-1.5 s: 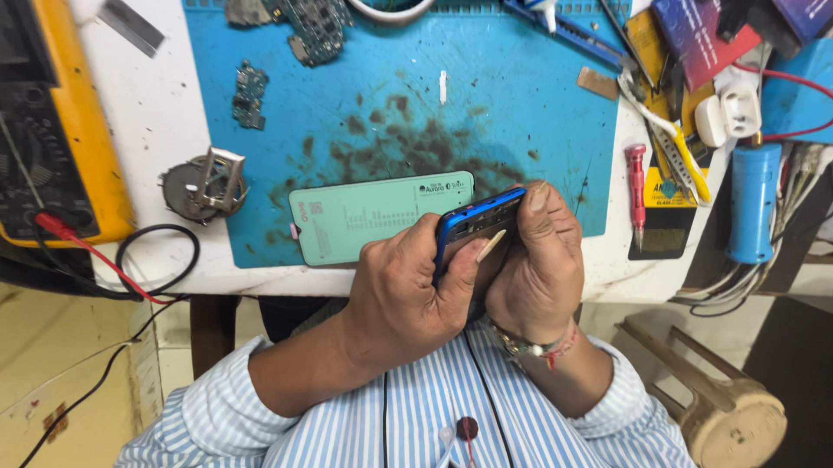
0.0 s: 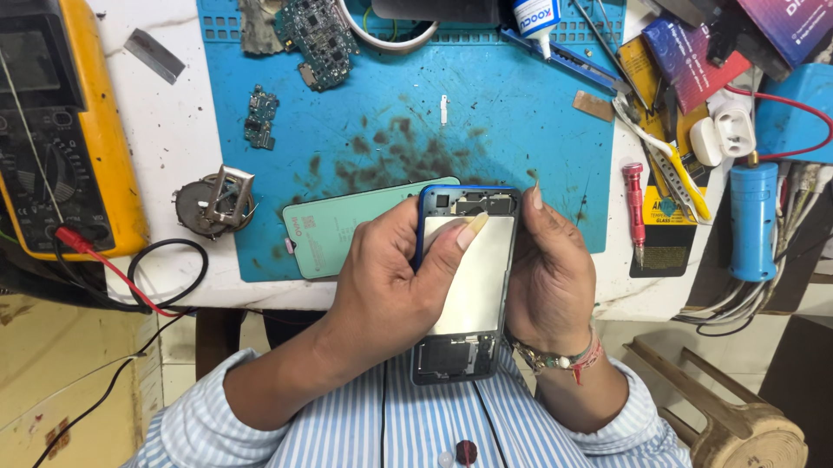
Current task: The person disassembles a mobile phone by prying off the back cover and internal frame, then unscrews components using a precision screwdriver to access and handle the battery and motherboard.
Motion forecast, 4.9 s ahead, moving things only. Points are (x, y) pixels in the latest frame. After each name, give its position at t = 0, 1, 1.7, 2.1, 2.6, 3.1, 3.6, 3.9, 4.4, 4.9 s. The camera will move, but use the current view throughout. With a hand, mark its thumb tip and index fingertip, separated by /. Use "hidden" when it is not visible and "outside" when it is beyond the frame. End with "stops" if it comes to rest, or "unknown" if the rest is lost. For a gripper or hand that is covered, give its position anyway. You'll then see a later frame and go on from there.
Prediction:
Vivo phone body with battery: (463, 283) (459, 279) (452, 261) (406, 225) (391, 229) (396, 241) (392, 251) (402, 242) (399, 214) (413, 212)
blue phone frame with metal plate: (466, 279) (460, 269) (458, 247) (420, 213) (404, 218) (407, 231) (408, 245) (422, 237) (418, 200) (429, 205)
black motherboard cover with foil flap: (456, 356) (432, 349) (418, 326) hidden hidden hidden (332, 224) (342, 195) (357, 129) (369, 132)
left hand: (469, 230)/(478, 224) (463, 289)/(469, 266) (389, 315)/(364, 226) (405, 280)/(378, 175) (392, 286)/(381, 180) (383, 287)/(377, 208) (405, 330)/(419, 293) (405, 301)/(403, 235) (427, 244)/(426, 149) (436, 249)/(432, 147)
right hand: (544, 194)/(499, 200) (541, 224)/(510, 210) (546, 217)/(518, 213) (512, 236)/(488, 210) (492, 234)/(491, 199) (445, 283)/(436, 199) (446, 310)/(478, 250) (455, 316)/(509, 264) (485, 318)/(497, 295) (480, 292)/(516, 312)

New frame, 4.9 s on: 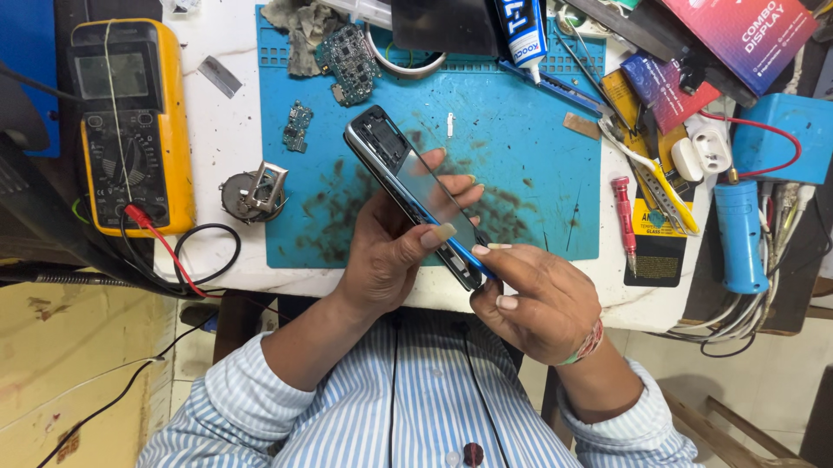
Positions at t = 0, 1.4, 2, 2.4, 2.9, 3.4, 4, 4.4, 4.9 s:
Vivo phone body with battery: (416, 202) (410, 207) (402, 205) (404, 213) (397, 215) stops
blue phone frame with metal plate: (433, 204) (541, 138) stops
black motherboard cover with foil flap: (384, 140) (444, 119) stops
small black speaker module: hidden (464, 273) (461, 269) (444, 287) (426, 289) (428, 290) (435, 289) stops
left hand: (434, 230)/(436, 153) (402, 229)/(445, 156) (405, 224)/(434, 153) (395, 229)/(446, 161) (400, 224)/(444, 176) (401, 215)/(439, 173) (401, 207)/(432, 168) (406, 207)/(433, 168) (408, 211)/(432, 168)
right hand: (476, 277)/(502, 284) (619, 185)/(648, 174) (441, 305)/(471, 275) (433, 315)/(457, 274) (420, 311)/(444, 282) (424, 311)/(445, 282) (440, 298)/(449, 282) stops

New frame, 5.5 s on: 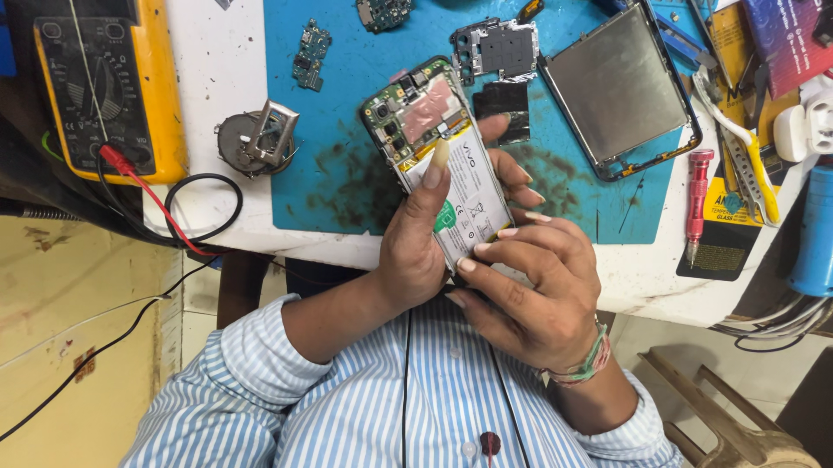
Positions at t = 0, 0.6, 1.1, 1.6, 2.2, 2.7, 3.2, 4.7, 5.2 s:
small black speaker module: hidden hidden (479, 292) hidden hidden hidden hidden (440, 271) (437, 273)
left hand: (426, 164)/(498, 132) (441, 174)/(518, 143) (422, 150)/(522, 145) (400, 133)/(517, 147) (384, 128)/(511, 153) (393, 132)/(512, 147) (399, 141)/(512, 143) (397, 141)/(505, 135) (402, 140)/(505, 138)
right hand: (453, 296)/(466, 266) (466, 306)/(477, 281) (471, 310)/(490, 287) (470, 295)/(474, 273) (483, 293)/(479, 277) (483, 288)/(484, 274) (490, 290)/(480, 276) (486, 300)/(450, 277) (476, 303)/(444, 277)

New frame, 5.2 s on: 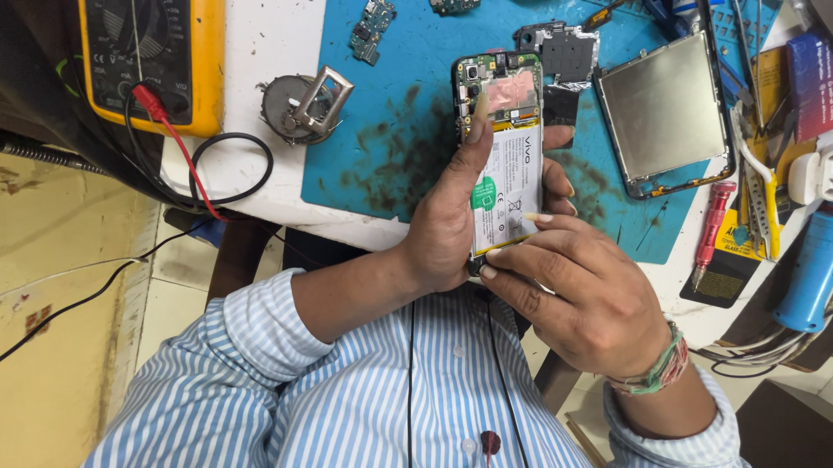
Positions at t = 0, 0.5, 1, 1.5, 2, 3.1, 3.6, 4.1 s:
Vivo phone body with battery: (501, 162) (496, 158) (487, 168) (513, 165) (474, 170) stops
small black speaker module: (478, 265) (503, 249) (515, 261) (590, 239) (556, 197) (553, 194) (556, 192) (560, 190)
left hand: (469, 127)/(560, 140) (459, 122)/(556, 139) (428, 152)/(538, 132) (471, 205)/(532, 119) (449, 308)/(459, 274) (521, 259)/(525, 230) (513, 260)/(518, 231) (512, 257)/(517, 237)
right hand: (513, 299)/(486, 270) (491, 295)/(471, 264) (485, 283)/(501, 269) (549, 267)/(551, 274) (545, 249)/(526, 228) (543, 200)/(567, 165) (548, 207)/(570, 167) (549, 204)/(578, 177)

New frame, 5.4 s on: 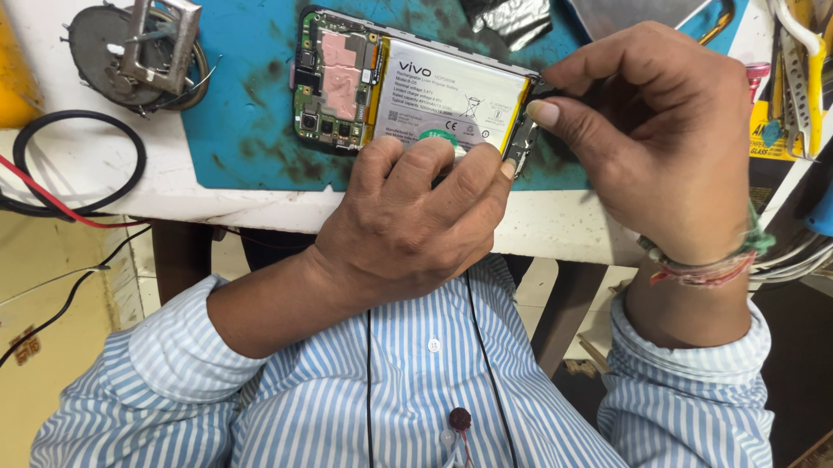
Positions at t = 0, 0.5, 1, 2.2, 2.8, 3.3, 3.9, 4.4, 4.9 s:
left hand: (495, 200)/(503, 164) (497, 195)/(499, 167) (493, 195)/(498, 171) (486, 199)/(497, 173) (482, 195)/(485, 175) (486, 194)/(485, 174) (492, 186)/(494, 148) (494, 184)/(498, 146) (483, 184)/(497, 142)
right hand: (536, 101)/(563, 81) (531, 131)/(570, 95) (543, 124)/(571, 94) (542, 123)/(573, 102) (537, 122)/(567, 95) (541, 120)/(578, 93) (549, 95)/(564, 85) (556, 99)/(577, 96) (539, 108)/(570, 86)

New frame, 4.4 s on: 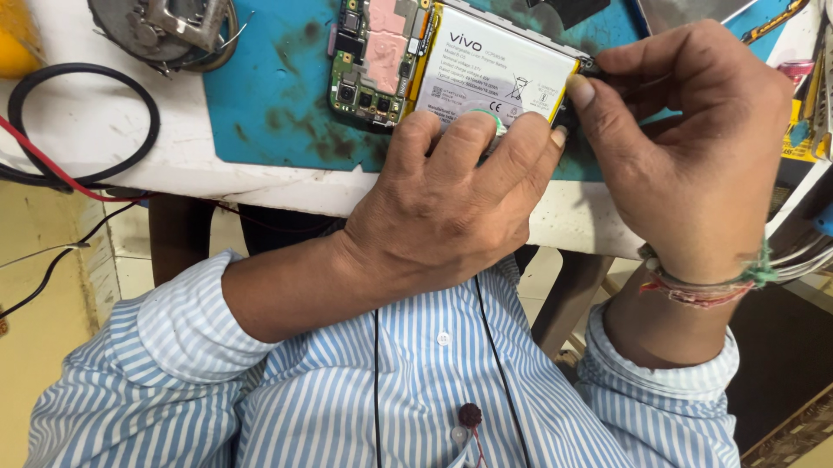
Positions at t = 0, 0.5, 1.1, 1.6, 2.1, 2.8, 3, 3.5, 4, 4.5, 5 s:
left hand: (528, 167)/(536, 127) (516, 167)/(535, 123) (519, 175)/(538, 126) (514, 177)/(550, 126) (526, 203)/(541, 147) (509, 200)/(536, 146) (516, 201)/(532, 149) (536, 212)/(556, 136) (535, 210)/(549, 125) (527, 202)/(540, 141) (522, 193)/(531, 147)
right hand: (594, 82)/(617, 79) (578, 90)/(615, 67) (578, 161)/(580, 82) (601, 143)/(602, 101) (556, 147)/(588, 108) (542, 145)/(585, 112) (560, 143)/(592, 107) (655, 119)/(642, 105) (628, 136)/(612, 115) (602, 152)/(577, 114) (564, 120)/(612, 101)

